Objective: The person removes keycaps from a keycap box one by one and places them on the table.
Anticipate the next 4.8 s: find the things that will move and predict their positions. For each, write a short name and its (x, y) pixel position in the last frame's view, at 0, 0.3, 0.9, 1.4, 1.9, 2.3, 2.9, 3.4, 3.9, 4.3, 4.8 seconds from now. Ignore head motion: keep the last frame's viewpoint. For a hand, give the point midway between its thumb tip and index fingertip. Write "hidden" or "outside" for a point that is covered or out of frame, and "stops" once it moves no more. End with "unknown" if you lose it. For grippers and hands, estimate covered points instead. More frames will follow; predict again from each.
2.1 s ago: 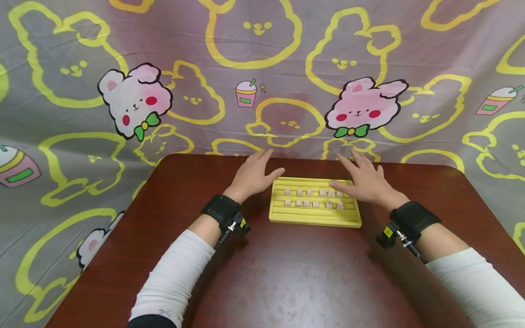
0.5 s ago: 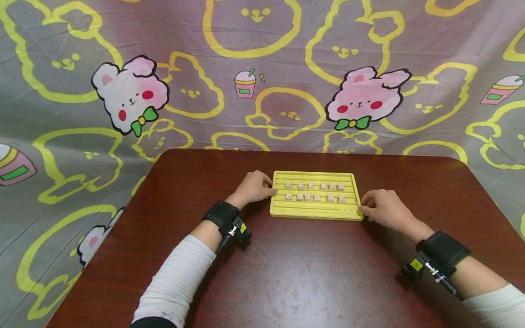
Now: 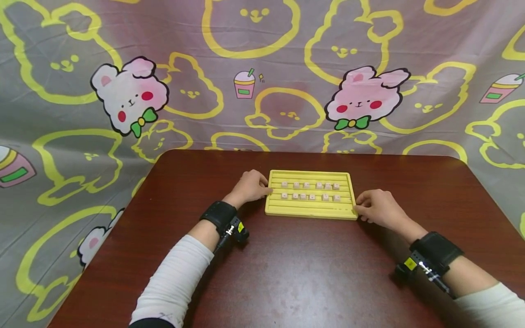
yellow keycap tray: (311, 194) (305, 193) (298, 192) stops
white keycap: (337, 199) (331, 197) (323, 194) (321, 194) stops
white keycap: (326, 198) (320, 196) (312, 194) stops
white keycap: (313, 197) (307, 196) (299, 194) stops
left hand: (260, 186) (255, 186) (248, 184) stops
right hand: (340, 206) (335, 204) (327, 202) (326, 201) (321, 196) (309, 193) (306, 192) stops

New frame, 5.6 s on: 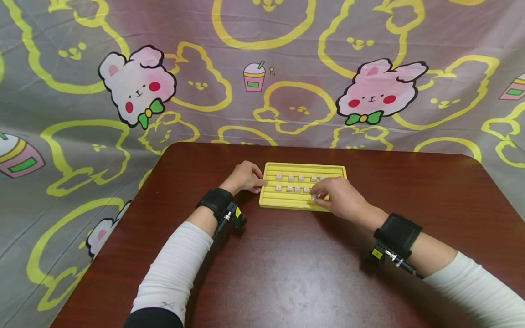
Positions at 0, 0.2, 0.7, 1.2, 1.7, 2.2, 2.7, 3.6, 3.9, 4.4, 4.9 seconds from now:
white keycap: (314, 196) (307, 198) (293, 204) (279, 213) (268, 218) (264, 220) stops
right hand: (298, 198) (293, 199) (280, 204) (265, 212) (255, 217) (250, 218) (249, 219) (246, 221) (246, 220) (250, 218) (271, 206)

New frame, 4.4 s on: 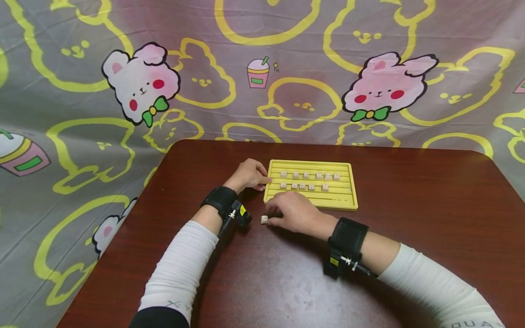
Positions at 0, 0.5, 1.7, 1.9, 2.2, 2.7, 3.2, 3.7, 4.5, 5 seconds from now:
white keycap: (325, 188) hidden (324, 187) (324, 187) (324, 187) (325, 187) (322, 187) (315, 188) (310, 192) (302, 198)
right hand: (254, 216) (275, 204) (308, 186) (308, 185) (308, 186) (308, 188) (305, 185) (301, 188) (295, 193) (286, 199)

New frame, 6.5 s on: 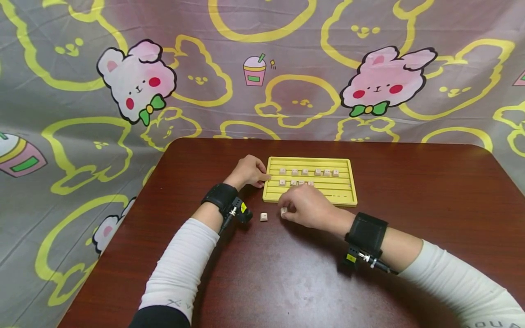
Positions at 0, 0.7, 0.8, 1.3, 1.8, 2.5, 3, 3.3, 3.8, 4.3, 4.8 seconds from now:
right hand: (268, 210) (264, 214) (263, 215) (264, 216) (263, 216) (261, 215) (265, 212) (275, 200) (289, 189) (296, 184) (296, 184)

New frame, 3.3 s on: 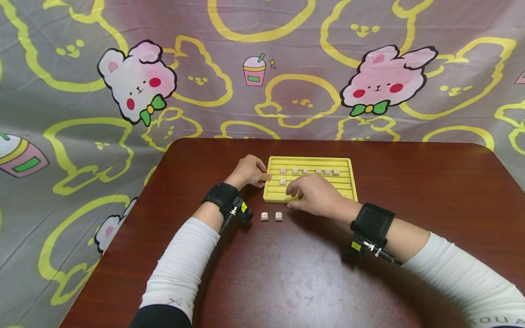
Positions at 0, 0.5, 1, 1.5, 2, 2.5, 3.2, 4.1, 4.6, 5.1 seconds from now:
white keycap: (311, 183) (311, 183) (311, 183) (311, 183) (310, 183) (309, 183) (310, 183) (311, 184) (307, 191) (300, 199)
right hand: (275, 200) (289, 188) (297, 184) (296, 183) (294, 184) (294, 183) (296, 182) (297, 183) (292, 190) (288, 197)

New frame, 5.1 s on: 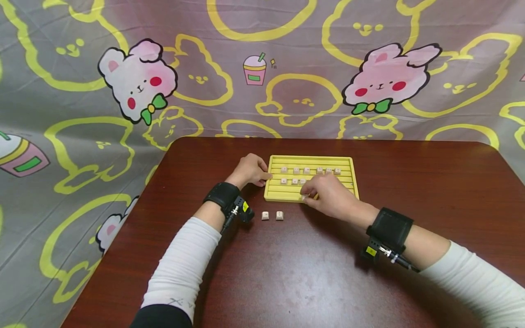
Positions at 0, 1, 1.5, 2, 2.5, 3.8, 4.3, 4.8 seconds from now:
white keycap: (302, 198) (295, 209) (292, 212) stops
right hand: (289, 197) (281, 207) (277, 211) (276, 214) (276, 216) (281, 211) (287, 196) (291, 185)

